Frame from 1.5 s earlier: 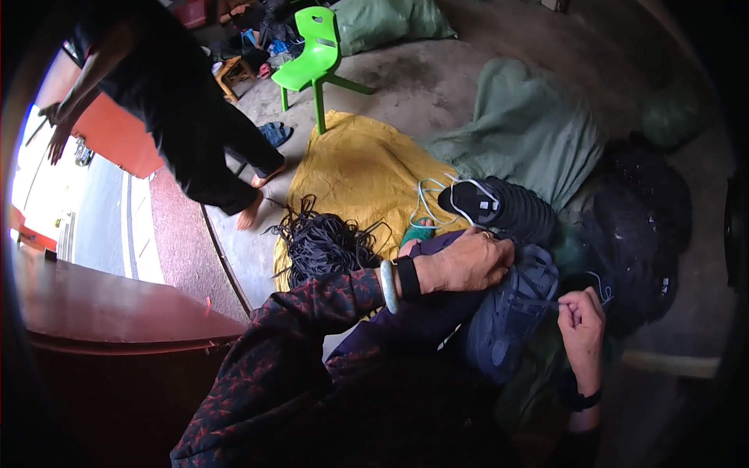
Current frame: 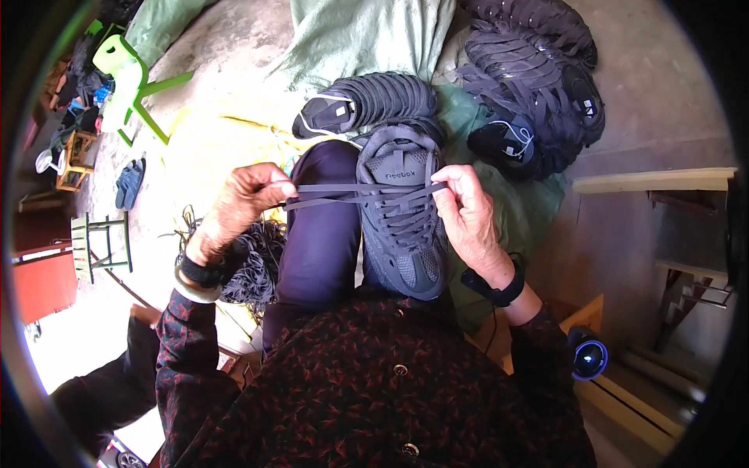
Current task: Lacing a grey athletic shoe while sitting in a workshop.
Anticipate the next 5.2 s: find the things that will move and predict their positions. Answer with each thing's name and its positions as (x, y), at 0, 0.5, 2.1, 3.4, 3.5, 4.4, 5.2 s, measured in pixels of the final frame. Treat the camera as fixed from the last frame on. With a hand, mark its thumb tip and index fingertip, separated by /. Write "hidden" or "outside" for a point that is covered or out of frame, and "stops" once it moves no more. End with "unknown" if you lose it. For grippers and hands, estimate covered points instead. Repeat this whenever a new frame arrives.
grey athletic shoe: (403, 213) (403, 213) (404, 210) (404, 213) (402, 212) (380, 241) (389, 220)
dark grey flat shoelace: (392, 197) (395, 195) (393, 201) (402, 199) (400, 199) (371, 226) (367, 200)
left hand: (292, 188)/(291, 196) (255, 157)/(254, 178) (392, 255)/(419, 218) (350, 192)/(347, 189) (336, 187)/(335, 187) (345, 211)/(342, 217) (322, 216)/(308, 215)
right hand: (437, 188)/(437, 177) (441, 189)/(433, 174) (439, 211)/(445, 202) (452, 198)/(470, 200) (452, 181)/(467, 190) (345, 190)/(321, 169) (385, 180)/(386, 173)

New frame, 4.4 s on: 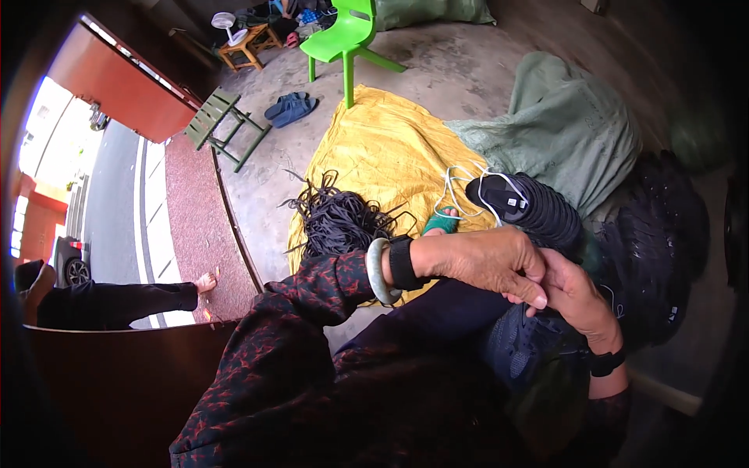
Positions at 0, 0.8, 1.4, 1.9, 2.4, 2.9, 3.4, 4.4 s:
grey athletic shoe: (527, 336) (537, 324) (537, 325) (535, 325) (536, 326) (536, 325) (539, 322) (548, 326)
dark grey flat shoelace: (536, 324) (537, 303) (542, 310) (539, 311) (541, 316) (538, 311) (552, 316) (548, 314)
left hand: (540, 307)/(525, 306) (507, 294)/(493, 284) (528, 296)/(525, 294) (527, 299)/(523, 298) (533, 298)/(528, 296) (531, 302)/(525, 296) (529, 291)/(526, 290) (496, 284)/(491, 283)
right hand: (532, 287)/(522, 258) (554, 297)/(555, 292) (562, 302)/(564, 301) (555, 304)/(558, 302) (553, 303)/(556, 303) (549, 304)/(552, 299) (622, 291)/(623, 292) (573, 292)/(571, 288)

